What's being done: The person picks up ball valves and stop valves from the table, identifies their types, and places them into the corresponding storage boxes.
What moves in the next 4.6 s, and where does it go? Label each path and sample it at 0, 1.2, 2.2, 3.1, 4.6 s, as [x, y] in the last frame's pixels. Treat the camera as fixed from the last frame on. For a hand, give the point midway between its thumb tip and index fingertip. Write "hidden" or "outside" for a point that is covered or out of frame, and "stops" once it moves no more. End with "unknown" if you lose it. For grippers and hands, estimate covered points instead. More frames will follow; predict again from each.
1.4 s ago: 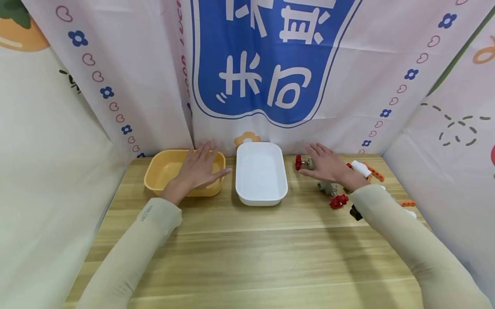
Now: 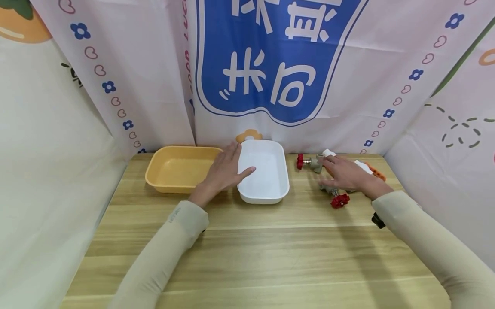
grey stop valve with red handwheel: [333, 194] [333, 194] [330, 190] [332, 189] [314, 173]
right hand: [311, 171] [312, 185] [315, 188] [316, 188] [300, 172]

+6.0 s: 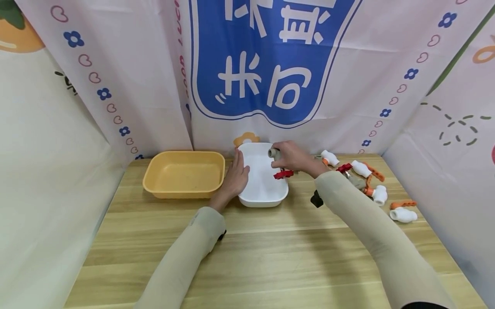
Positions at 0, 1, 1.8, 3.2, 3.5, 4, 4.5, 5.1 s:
grey stop valve with red handwheel: [279, 162] [265, 158] [258, 161] [255, 168] stops
right hand: [265, 160] [250, 155] [244, 159] [241, 155] [242, 155] [246, 154] [252, 153] [261, 153]

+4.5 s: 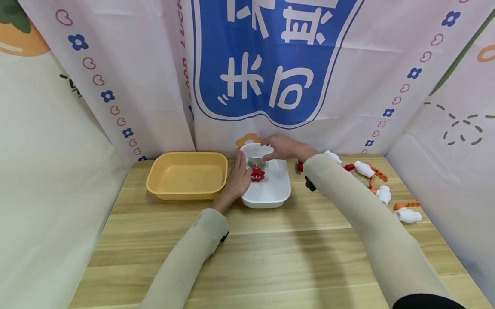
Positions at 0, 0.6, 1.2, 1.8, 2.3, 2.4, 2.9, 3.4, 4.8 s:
grey stop valve with red handwheel: [302, 167] [302, 167] [302, 167] [302, 167] [302, 167] [302, 167] [312, 164] stops
right hand: [255, 154] [264, 153] [272, 154] [278, 155] [284, 158] [285, 159] [288, 162] [289, 164] [291, 167]

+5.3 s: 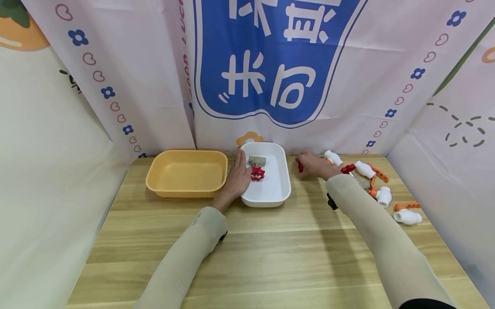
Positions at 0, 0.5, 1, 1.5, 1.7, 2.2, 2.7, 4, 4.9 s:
grey stop valve with red handwheel: [311, 166] [311, 166] [311, 164] [313, 162] [314, 162] [311, 160] [310, 158] [294, 155] [279, 158]
right hand: [291, 168] [293, 170] [293, 167] [295, 164] [295, 164] [292, 162] [290, 159] [274, 157] [261, 159]

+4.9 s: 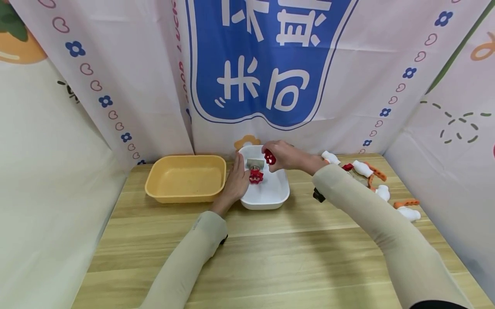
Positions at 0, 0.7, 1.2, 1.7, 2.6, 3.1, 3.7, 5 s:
right hand: [258, 162] [254, 163] [253, 163] [250, 164] [254, 157] [258, 158] [268, 159] [292, 160]

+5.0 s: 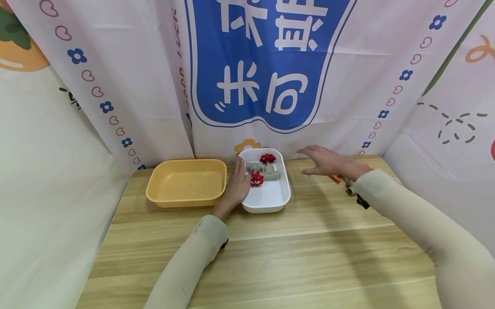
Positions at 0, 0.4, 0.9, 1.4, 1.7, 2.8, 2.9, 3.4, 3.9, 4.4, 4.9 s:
right hand: [292, 162] [302, 164] [313, 170] [324, 176] [330, 178] [341, 184] [342, 185] [342, 188] [341, 190] stops

